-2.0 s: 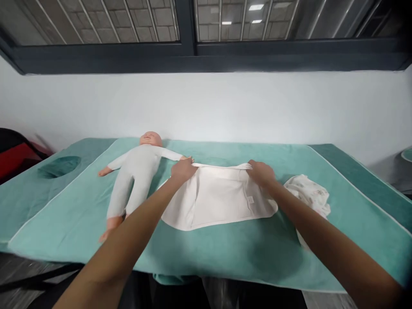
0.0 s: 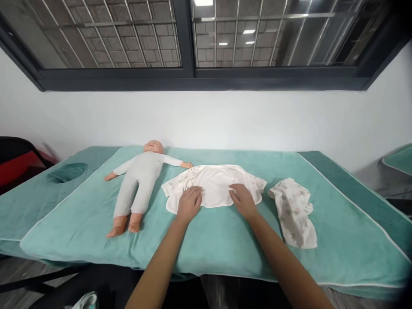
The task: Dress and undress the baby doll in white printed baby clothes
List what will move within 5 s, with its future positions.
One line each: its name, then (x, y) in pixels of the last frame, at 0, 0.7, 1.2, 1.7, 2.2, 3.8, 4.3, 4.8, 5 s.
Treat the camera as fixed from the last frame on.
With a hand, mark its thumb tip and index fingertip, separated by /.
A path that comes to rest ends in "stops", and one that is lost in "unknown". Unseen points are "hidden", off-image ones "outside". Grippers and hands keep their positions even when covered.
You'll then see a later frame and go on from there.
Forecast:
baby doll: (144, 170) (144, 170) (144, 170) (144, 170) (144, 170) (144, 170) (142, 173) (153, 169) (178, 170)
white printed baby shirt: (215, 185) (215, 190) (214, 190) (217, 188) (216, 187) (212, 191) (184, 183) stops
left hand: (201, 194)/(204, 189) (187, 210)/(195, 210) (170, 185)/(165, 184) (163, 179)/(162, 178) (170, 184)/(171, 182) (165, 192)/(169, 190) (123, 185)/(129, 186) (132, 179)/(140, 177) (159, 185)/(162, 178)
right hand: (231, 192)/(228, 187) (248, 203)/(244, 206) (262, 184)/(265, 182) (270, 173)/(269, 173) (243, 184)/(238, 181) (184, 228)/(179, 222) unknown

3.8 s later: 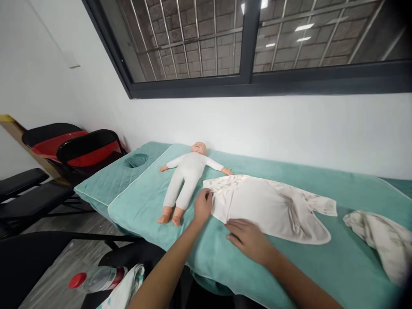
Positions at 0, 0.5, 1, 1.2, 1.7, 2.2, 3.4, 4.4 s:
baby doll: (190, 169) (187, 170) (197, 168) (222, 173) (268, 204) (268, 202) (270, 202) (260, 195)
white printed baby shirt: (263, 206) (231, 190) (231, 190) (231, 190) (231, 190) (256, 204) (267, 202) (277, 204)
left hand: (208, 193)/(210, 192) (174, 179)/(177, 180) (183, 175)/(187, 174) (209, 187)/(208, 179) (260, 221)/(257, 212) (221, 186)/(220, 182) (242, 177)/(240, 183) (250, 171)/(247, 176)

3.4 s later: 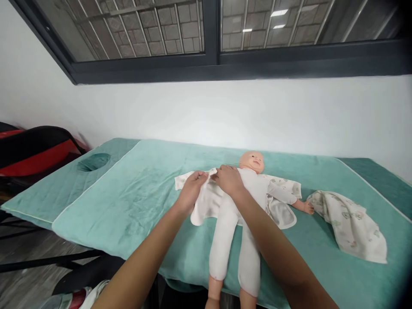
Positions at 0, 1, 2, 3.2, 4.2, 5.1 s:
baby doll: (245, 194) (234, 189) (227, 183) (229, 185) (229, 192) (229, 192)
white printed baby shirt: (235, 197) (249, 198) (252, 196) (260, 190) (234, 187) (231, 186)
white printed baby pants: (349, 223) (349, 223) (349, 223) (349, 223) (349, 223) (349, 214)
left hand: (210, 173)/(210, 179) (221, 164)/(219, 170) (260, 180)/(267, 171) (269, 178)/(267, 173) unknown
right hand: (213, 175)/(216, 175) (243, 181)/(247, 179) (275, 182)/(275, 188) (274, 172)/(268, 166) (245, 183)/(250, 196) (364, 233)/(362, 226)

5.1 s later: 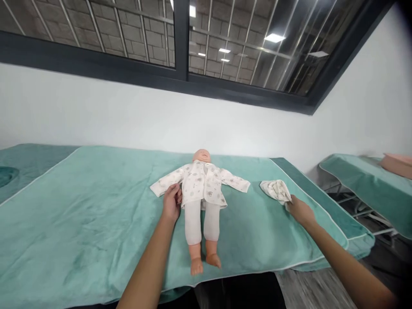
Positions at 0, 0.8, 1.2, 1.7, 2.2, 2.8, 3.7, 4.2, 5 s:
white printed baby pants: (277, 191) (228, 233) (234, 298) outside outside (237, 299) outside (209, 286) (216, 242)
left hand: (181, 185)/(179, 188) (193, 226)/(186, 204) (216, 271)/(239, 257) outside/(247, 258) (237, 240)/(230, 242) (226, 244)/(221, 236) (213, 302)/(212, 267) (210, 257)/(210, 256) (215, 206)/(212, 209)
right hand: (285, 200)/(284, 197) (257, 212)/(254, 215) (264, 261)/(242, 222) (260, 253)/(257, 243) (256, 298)/(249, 285) (244, 266)/(230, 261) (236, 305)/(212, 296) (223, 254)/(225, 260) (224, 209)/(224, 212)

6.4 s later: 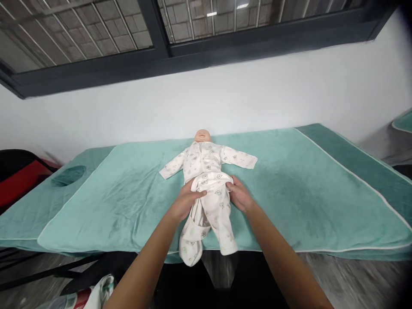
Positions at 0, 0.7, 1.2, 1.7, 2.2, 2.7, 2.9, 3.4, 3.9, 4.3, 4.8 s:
white printed baby pants: (209, 210) (206, 205) (204, 206) (205, 202) (201, 203) (201, 204) (201, 205) (201, 205) (203, 201) (203, 200) (202, 205)
left hand: (206, 191)/(207, 177) (197, 172)/(199, 172) (194, 168)/(196, 169) (192, 177)/(195, 171) (183, 170)/(188, 171) (183, 171)/(190, 170) (182, 168)/(189, 169) (183, 170)/(190, 170) (189, 178)/(192, 173) (187, 177)/(192, 174) (183, 176)/(190, 173)

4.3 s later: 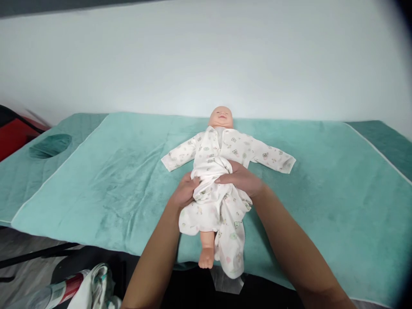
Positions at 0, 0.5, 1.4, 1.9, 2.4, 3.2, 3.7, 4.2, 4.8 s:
white printed baby shirt: (222, 147) (222, 147) (222, 147) (222, 147) (222, 147) (222, 154) (235, 160) (239, 160) (239, 160)
white printed baby pants: (218, 208) (216, 215) (218, 235) (216, 235) (215, 233) (216, 230) (216, 230) (215, 229) (217, 241)
left hand: (203, 180)/(208, 173) (197, 178)/(205, 170) (199, 258)/(195, 239) (200, 257)/(198, 242) (179, 187)/(191, 193) (196, 166)/(197, 167) (192, 193)/(192, 192) (199, 182)/(193, 186) (211, 214)/(216, 202)
right hand: (215, 182)/(208, 171) (215, 204)/(200, 183) (216, 222)/(212, 204) (218, 226)/(213, 210) (224, 195)/(217, 198) (232, 158)/(234, 165) (291, 137)/(292, 151) (225, 195)/(228, 195) (224, 220)/(226, 213)

